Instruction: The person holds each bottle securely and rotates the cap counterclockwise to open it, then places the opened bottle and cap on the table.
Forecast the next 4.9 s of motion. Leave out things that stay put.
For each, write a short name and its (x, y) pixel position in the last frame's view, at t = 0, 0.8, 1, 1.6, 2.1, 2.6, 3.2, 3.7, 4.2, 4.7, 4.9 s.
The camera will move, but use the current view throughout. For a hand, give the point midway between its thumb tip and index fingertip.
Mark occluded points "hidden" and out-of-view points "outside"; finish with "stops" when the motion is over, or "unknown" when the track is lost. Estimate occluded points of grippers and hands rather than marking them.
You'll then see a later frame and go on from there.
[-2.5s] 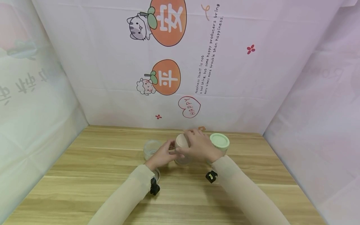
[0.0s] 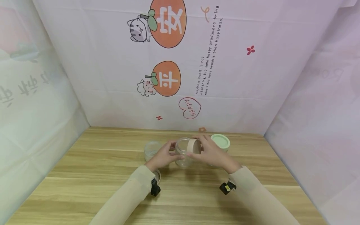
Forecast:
beige jar lid: (193, 147) (195, 167) (193, 173) (188, 180) (186, 182) (187, 180) (187, 180) (187, 180) (187, 180) hidden hidden
left hand: (185, 149) (185, 150) (185, 149) (185, 149) (185, 149) (185, 148) (194, 139) (211, 141) (219, 146) stops
right hand: (193, 145) (195, 164) (194, 169) (191, 178) (190, 180) (190, 180) (197, 175) (207, 180) (218, 178) (238, 160) (238, 146)

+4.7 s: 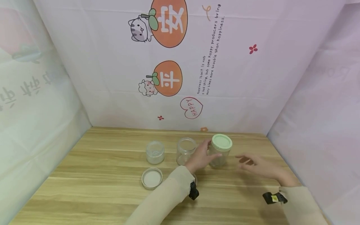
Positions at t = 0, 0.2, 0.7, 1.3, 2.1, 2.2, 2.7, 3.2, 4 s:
right hand: (240, 161) (241, 147) (222, 140) (220, 141) (221, 143) (220, 144) (217, 144) (220, 138) (224, 141)

